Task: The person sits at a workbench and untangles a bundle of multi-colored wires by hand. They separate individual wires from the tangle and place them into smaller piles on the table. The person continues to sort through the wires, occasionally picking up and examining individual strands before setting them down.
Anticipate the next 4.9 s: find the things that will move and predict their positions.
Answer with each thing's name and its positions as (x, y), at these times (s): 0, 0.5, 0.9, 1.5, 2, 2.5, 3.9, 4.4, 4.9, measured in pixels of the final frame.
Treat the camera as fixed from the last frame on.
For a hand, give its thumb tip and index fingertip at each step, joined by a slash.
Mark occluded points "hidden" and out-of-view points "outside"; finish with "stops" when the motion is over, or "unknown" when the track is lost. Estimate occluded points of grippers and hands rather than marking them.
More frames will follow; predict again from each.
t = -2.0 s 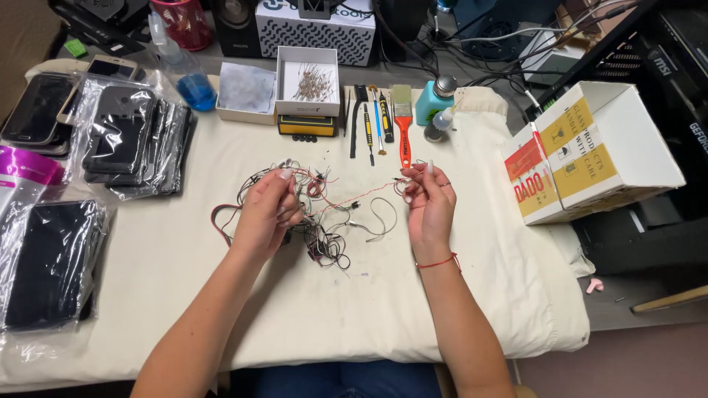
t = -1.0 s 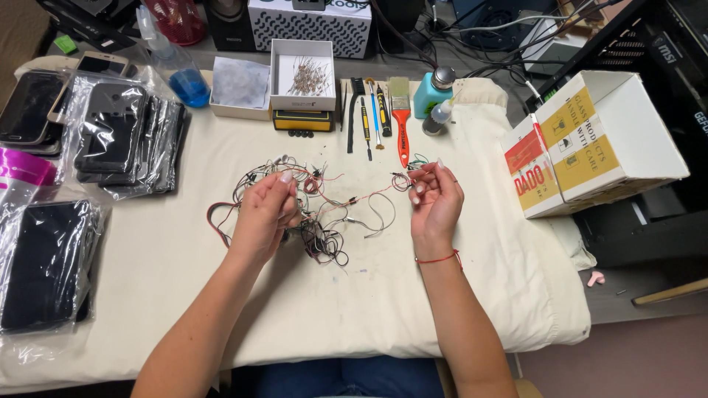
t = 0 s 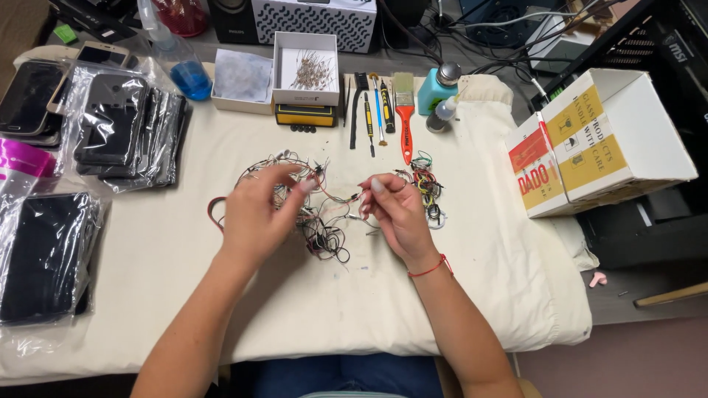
thin red and white twisted wire: (341, 200) (345, 217) (349, 216) (345, 218) (360, 199) (370, 206) (336, 210) stops
left hand: (310, 186)/(300, 169) (342, 220)/(345, 235) (347, 231)/(334, 246) (341, 231)/(323, 244) (335, 219)/(328, 246) (347, 246)/(355, 252) (324, 201)/(338, 209) (327, 200)/(336, 205) (328, 200)/(332, 204)
right hand: (373, 183)/(363, 184) (357, 205)/(353, 200) (352, 206)/(352, 204) (356, 207)/(353, 208) (422, 159)/(417, 160) (438, 157)/(433, 155) (350, 217)/(343, 209) (336, 219)/(333, 212) (337, 222)/(334, 213)

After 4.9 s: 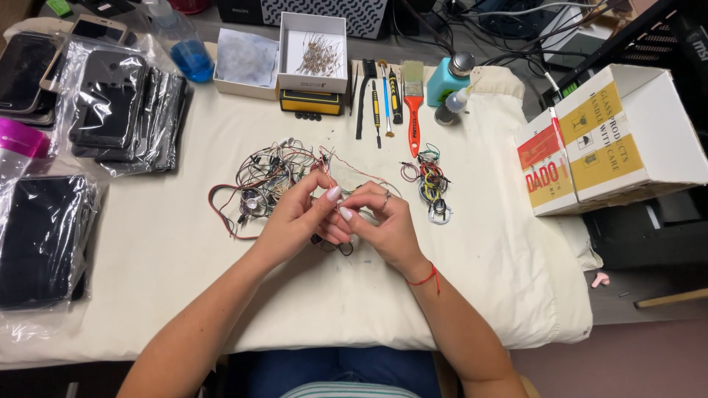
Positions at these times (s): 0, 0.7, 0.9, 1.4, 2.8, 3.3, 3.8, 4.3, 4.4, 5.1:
thin red and white twisted wire: (340, 203) (340, 204) (344, 202) (349, 201) (336, 183) (345, 188) (363, 245) (348, 213) (340, 205) (336, 217)
left hand: (338, 192)/(341, 196) (338, 192)/(343, 198) (338, 194)/(341, 200) (345, 209)/(343, 201) (329, 186)/(328, 178) (335, 193)/(337, 193) (351, 244)/(359, 244) (339, 212)/(338, 214) (333, 200)/(334, 201) (327, 235)/(320, 236)
right hand: (345, 214)/(342, 205) (346, 210)/(346, 202) (352, 206)/(350, 199) (354, 204)/(353, 199) (369, 190)/(366, 189) (382, 203)/(383, 207) (381, 196)/(378, 202) (352, 249)/(351, 246) (344, 231)/(341, 228) (344, 217)/(342, 217)

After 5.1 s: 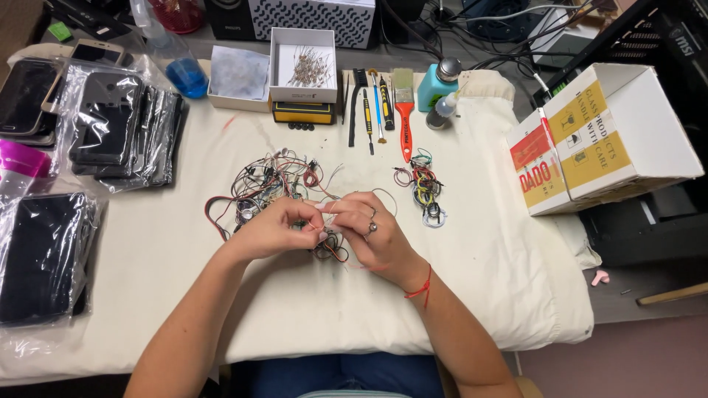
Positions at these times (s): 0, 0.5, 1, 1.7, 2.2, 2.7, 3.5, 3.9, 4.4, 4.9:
thin red and white twisted wire: (327, 224) (341, 209) (306, 196) (345, 203) (341, 200) (353, 214) (326, 196) (315, 189) (337, 198) (347, 210)
left hand: (320, 242)/(313, 244) (331, 212)/(336, 214) (301, 184)/(307, 196) (333, 211)/(342, 197) (315, 204)/(328, 203) (339, 221)/(346, 219) (313, 195)/(314, 192) (295, 183)/(295, 182) (324, 201)/(329, 199) (333, 213)/(339, 212)
right hand: (334, 224)/(332, 224) (367, 201)/(370, 201) (317, 235)/(314, 224) (350, 193)/(346, 185) (355, 198)/(349, 185) (365, 195)/(356, 182) (356, 230)/(355, 207) (340, 267)/(326, 199) (344, 206)/(340, 173) (364, 201)/(345, 193)

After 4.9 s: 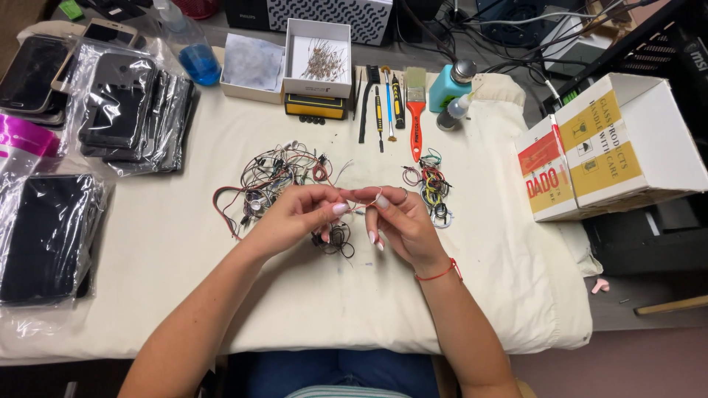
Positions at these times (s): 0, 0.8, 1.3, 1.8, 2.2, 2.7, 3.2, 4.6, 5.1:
thin red and white twisted wire: (358, 207) (359, 212) (341, 187) (360, 234) (352, 209) (354, 228) (350, 225) (346, 213) (349, 214)
left hand: (345, 208)/(350, 208) (347, 218)/(348, 216) (331, 193)/(330, 193) (348, 235)/(351, 236) (341, 212)/(340, 211) (353, 245)/(364, 219) (356, 240)/(374, 198) (353, 226)/(361, 181) (345, 229)/(362, 184)
right hand: (377, 198)/(358, 189) (362, 200)/(365, 192) (362, 203)/(359, 205) (367, 200)/(368, 198) (363, 202)/(365, 201) (382, 192)/(381, 193) (390, 195)/(389, 198) (340, 220)/(344, 203) (348, 219)/(342, 208)

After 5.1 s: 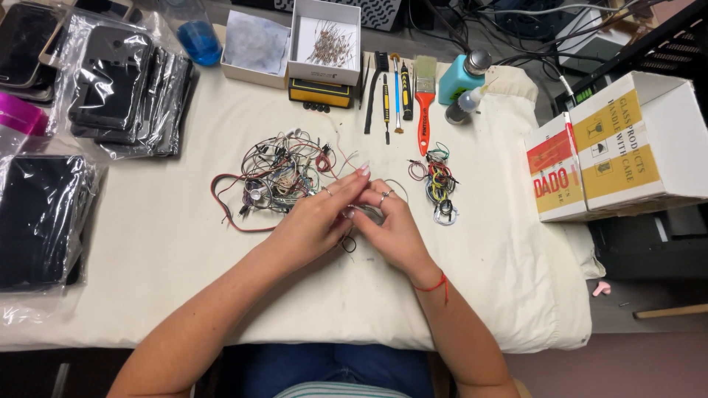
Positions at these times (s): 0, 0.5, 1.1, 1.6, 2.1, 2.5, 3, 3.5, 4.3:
left hand: (347, 223)/(367, 178) (351, 226)/(362, 175) (350, 237)/(361, 166) (350, 221)/(349, 157) (340, 194)/(353, 175) (346, 205)/(359, 194) (339, 201)/(351, 197) (335, 197)/(343, 185) (338, 214)/(339, 207)
right hand: (351, 213)/(345, 202) (344, 227)/(354, 221) (396, 188)/(371, 203) (354, 220)/(338, 194) (370, 192)/(361, 196) (354, 221)/(341, 233) (357, 206)/(351, 222) (349, 213)/(343, 217) (351, 213)/(342, 217)

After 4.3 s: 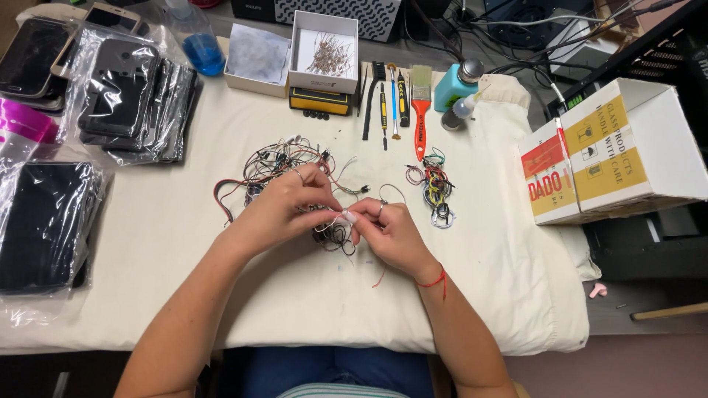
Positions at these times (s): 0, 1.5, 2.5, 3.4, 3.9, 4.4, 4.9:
left hand: (337, 217)/(339, 209) (334, 236)/(335, 216) (340, 205)/(348, 204) (333, 202)/(340, 195) (341, 199)/(341, 200) (335, 191)/(337, 201) (344, 203)/(344, 215)
right hand: (351, 216)/(342, 219) (347, 216)/(345, 222) (353, 217)/(352, 218) (361, 208)/(350, 213) (355, 211)/(350, 216) (352, 207)/(345, 205) (346, 209)/(346, 203)

